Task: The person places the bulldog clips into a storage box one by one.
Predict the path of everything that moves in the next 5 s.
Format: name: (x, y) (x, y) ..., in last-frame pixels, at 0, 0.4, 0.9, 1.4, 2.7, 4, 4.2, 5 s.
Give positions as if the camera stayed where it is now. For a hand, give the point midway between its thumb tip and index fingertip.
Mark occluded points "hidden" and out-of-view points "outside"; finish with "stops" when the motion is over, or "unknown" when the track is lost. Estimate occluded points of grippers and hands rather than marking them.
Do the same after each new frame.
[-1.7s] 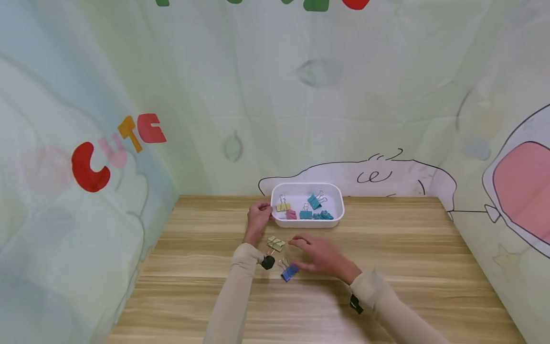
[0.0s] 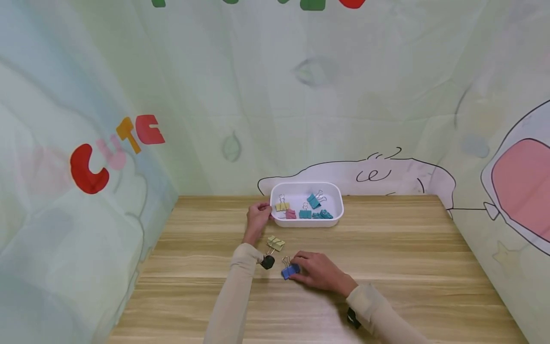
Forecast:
blue bulldog clip: (290, 271) (290, 265) (291, 257) (294, 245) (311, 195) (314, 209) stops
right hand: (281, 269) (281, 264) (282, 255) (284, 245) (300, 197) (303, 192) (301, 194) (283, 215)

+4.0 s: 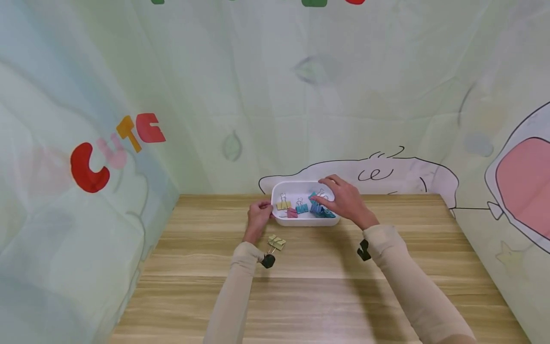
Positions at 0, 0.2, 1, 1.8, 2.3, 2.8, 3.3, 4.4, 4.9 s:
right hand: (305, 191) (303, 194) (285, 215) (270, 242) (265, 246) (266, 246) (267, 247) (271, 246) (276, 238)

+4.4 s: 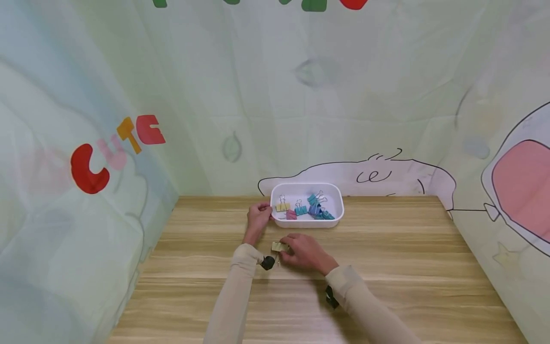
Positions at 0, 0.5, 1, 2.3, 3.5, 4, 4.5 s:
yellow bulldog clip: (279, 247) (284, 238) (288, 230) (299, 205) (308, 189) (305, 217) (305, 217)
right hand: (271, 247) (275, 239) (279, 230) (291, 206) (298, 190) stops

